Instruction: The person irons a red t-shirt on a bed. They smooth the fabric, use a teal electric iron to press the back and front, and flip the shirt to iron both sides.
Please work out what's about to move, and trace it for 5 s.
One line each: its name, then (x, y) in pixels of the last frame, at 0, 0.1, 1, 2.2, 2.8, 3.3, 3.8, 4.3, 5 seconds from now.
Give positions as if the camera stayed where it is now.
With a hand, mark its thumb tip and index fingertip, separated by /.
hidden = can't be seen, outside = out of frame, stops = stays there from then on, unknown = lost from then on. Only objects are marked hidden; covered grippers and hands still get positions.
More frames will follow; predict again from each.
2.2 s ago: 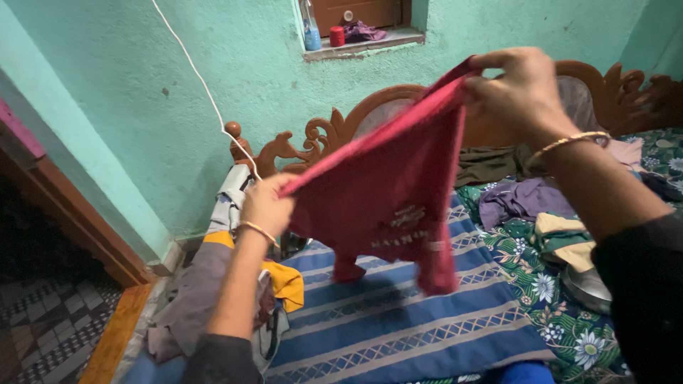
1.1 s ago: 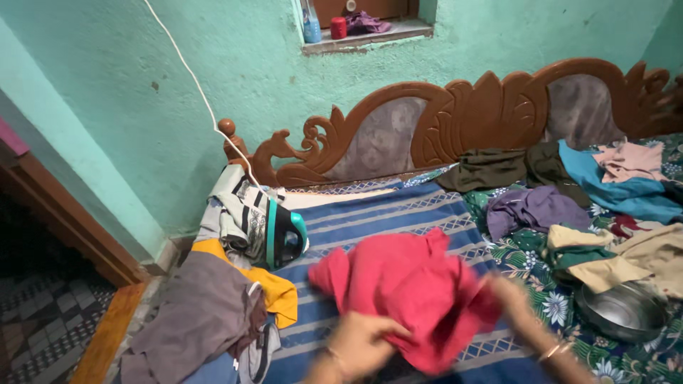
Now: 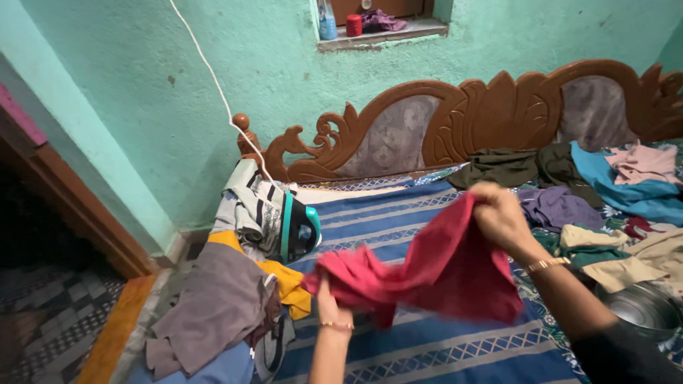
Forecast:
red t-shirt: (432, 272) (403, 228) (383, 286) (395, 217) (400, 215) (391, 221) (394, 287) (396, 293) (396, 293)
left hand: (327, 269)/(339, 257) (322, 267)/(319, 251) (333, 320)/(338, 296) (280, 177)/(278, 169) (311, 156)/(306, 157) (306, 248)/(319, 245) (310, 347)/(319, 341) (385, 333)/(385, 315) (372, 294)/(359, 276)
right hand: (479, 209)/(461, 199) (481, 180)/(475, 166) (425, 293)/(425, 283) (564, 153)/(550, 146) (519, 141)/(520, 137) (512, 231)/(505, 222) (517, 329)/(503, 319) (416, 337)/(404, 319) (410, 287)/(415, 265)

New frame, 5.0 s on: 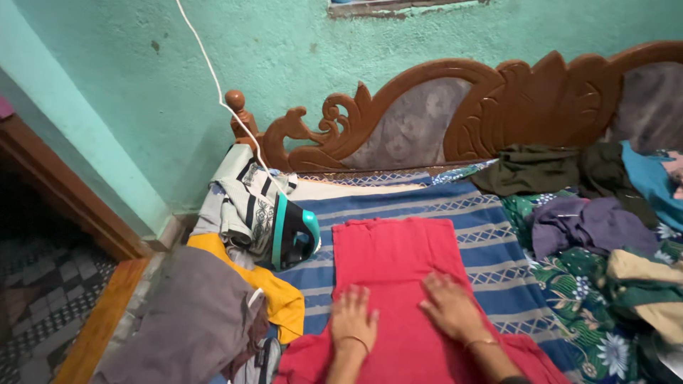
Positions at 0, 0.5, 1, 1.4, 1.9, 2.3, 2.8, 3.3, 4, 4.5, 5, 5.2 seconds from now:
teal and black electric iron: (295, 235) (295, 235) (295, 235) (295, 235) (287, 231) (308, 255) (363, 351) (359, 363) outside (335, 383) (327, 383) outside
left hand: (376, 311)/(362, 288) (367, 270)/(353, 252) (376, 247)/(356, 229) (376, 255)/(356, 232) (312, 338)/(302, 324) (308, 344)/(298, 340) (295, 346)/(279, 326) (293, 348)/(275, 331) (275, 372)/(284, 355) outside/(272, 367) outside/(260, 378) outside
right hand: (422, 305)/(429, 277) (408, 262)/(417, 240) (397, 241)/(408, 220) (406, 237)/(422, 218) (294, 238)/(305, 220) (332, 256)/(335, 232) (369, 357)/(381, 318) (348, 359)/(372, 327) outside/(357, 345) (322, 374)/(349, 339) (311, 370)/(344, 339) outside/(343, 352)

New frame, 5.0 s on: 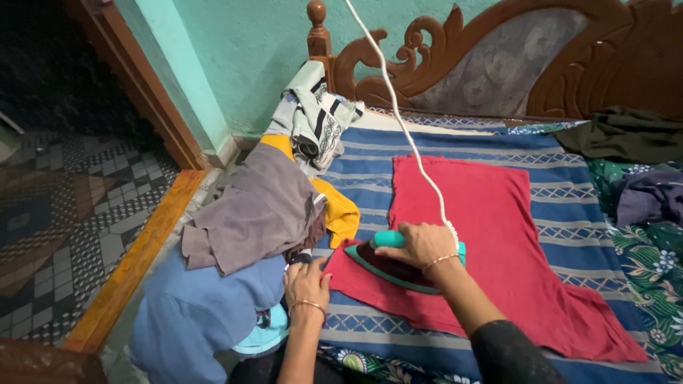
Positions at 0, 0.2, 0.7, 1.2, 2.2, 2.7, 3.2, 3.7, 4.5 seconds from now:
teal and black electric iron: (400, 261) (402, 274) (395, 274) (385, 261) (388, 255) (401, 251) (403, 256) (427, 272) (471, 256)
left hand: (331, 276)/(323, 262) (327, 276)/(318, 274) (323, 275)/(319, 272) (319, 274)/(317, 266) (317, 273)/(317, 264) (319, 273)/(318, 266) (322, 274)/(320, 269) (319, 272)/(319, 269) (363, 267)/(356, 241)
right hand: (378, 257)/(408, 241) (388, 280)/(407, 250) (381, 278)/(402, 249) (363, 260)/(391, 240) (361, 249)/(393, 235) (373, 242)/(402, 228) (382, 252)/(408, 232) (416, 276)/(436, 248) (460, 262)/(478, 235)

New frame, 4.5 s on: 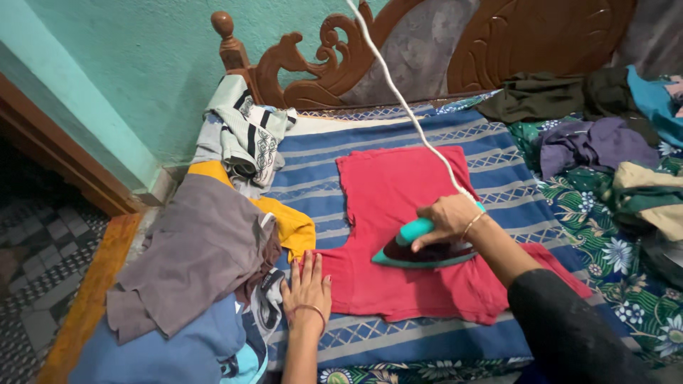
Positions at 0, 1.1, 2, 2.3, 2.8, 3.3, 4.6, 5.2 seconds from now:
teal and black electric iron: (425, 245) (420, 234) (413, 221) (413, 221) (403, 205) (398, 194) (408, 247) (395, 238)
left hand: (329, 279)/(317, 254) (331, 278)/(319, 253) (355, 211)/(349, 204) (365, 176)/(345, 172) (352, 175)/(347, 169) (352, 174)/(352, 164) (336, 263)/(323, 239) (336, 264)/(324, 241)
right hand: (417, 253)/(429, 222) (404, 241)/(422, 215) (397, 227)/(416, 202) (397, 223)/(417, 201) (385, 206)/(411, 191) (380, 193)/(403, 178) (413, 235)/(403, 226) (411, 234)/(379, 216)

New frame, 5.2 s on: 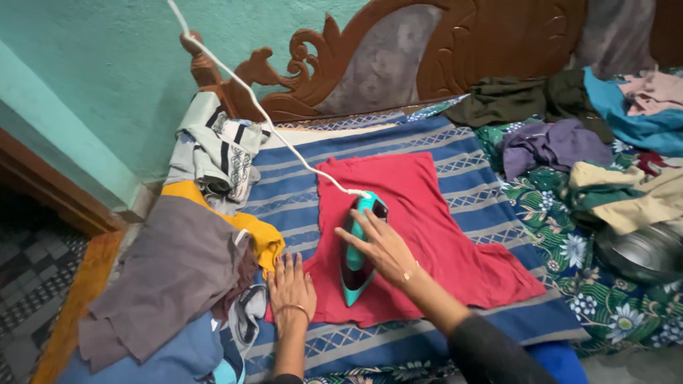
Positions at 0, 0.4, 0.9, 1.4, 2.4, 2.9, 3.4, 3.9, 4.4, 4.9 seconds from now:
teal and black electric iron: (361, 251) (361, 251) (361, 251) (363, 244) (372, 258) (366, 253) (423, 260) (417, 273) (420, 271) (466, 254)
left hand: (308, 276)/(296, 254) (310, 274)/(297, 253) (310, 277)/(297, 256) (352, 231)/(371, 224) (313, 299)/(285, 300) (274, 292)/(259, 291) (278, 291)/(263, 290) (273, 291)/(258, 290) (324, 273)/(318, 263) (363, 291)/(335, 267)
right hand: (375, 245)/(343, 230) (499, 266)/(523, 261) (438, 278)/(439, 254) (492, 253)/(493, 235) (372, 266)/(385, 226) (360, 243)/(370, 219) (425, 257)/(425, 233) (429, 268)/(414, 241) (433, 266)/(426, 250) (479, 250)/(475, 229)

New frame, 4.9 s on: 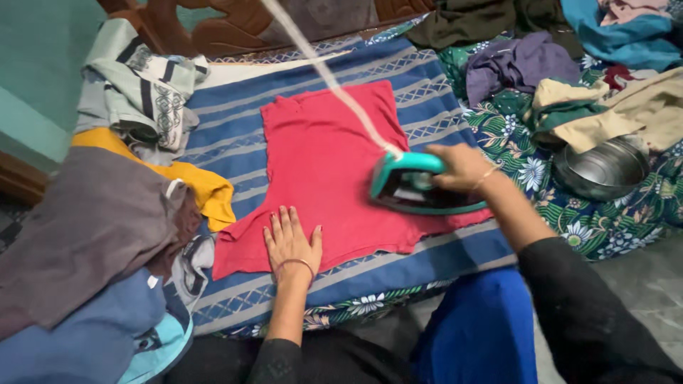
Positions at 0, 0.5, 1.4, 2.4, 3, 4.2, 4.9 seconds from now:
teal and black electric iron: (423, 185) (416, 177) (349, 205) (347, 199) (341, 188) (345, 142) (338, 126)
left hand: (319, 229)/(288, 207) (320, 226)/(289, 204) (306, 227)/(284, 206) (361, 187)/(329, 167) (363, 164)/(331, 158) (367, 119)/(341, 116) (359, 104)/(333, 97)
right hand: (433, 178)/(429, 157) (423, 171)/(422, 151) (350, 198)/(352, 179) (388, 102)/(397, 81) (414, 171)/(399, 163) (403, 155)/(412, 157) (404, 157)/(411, 159)

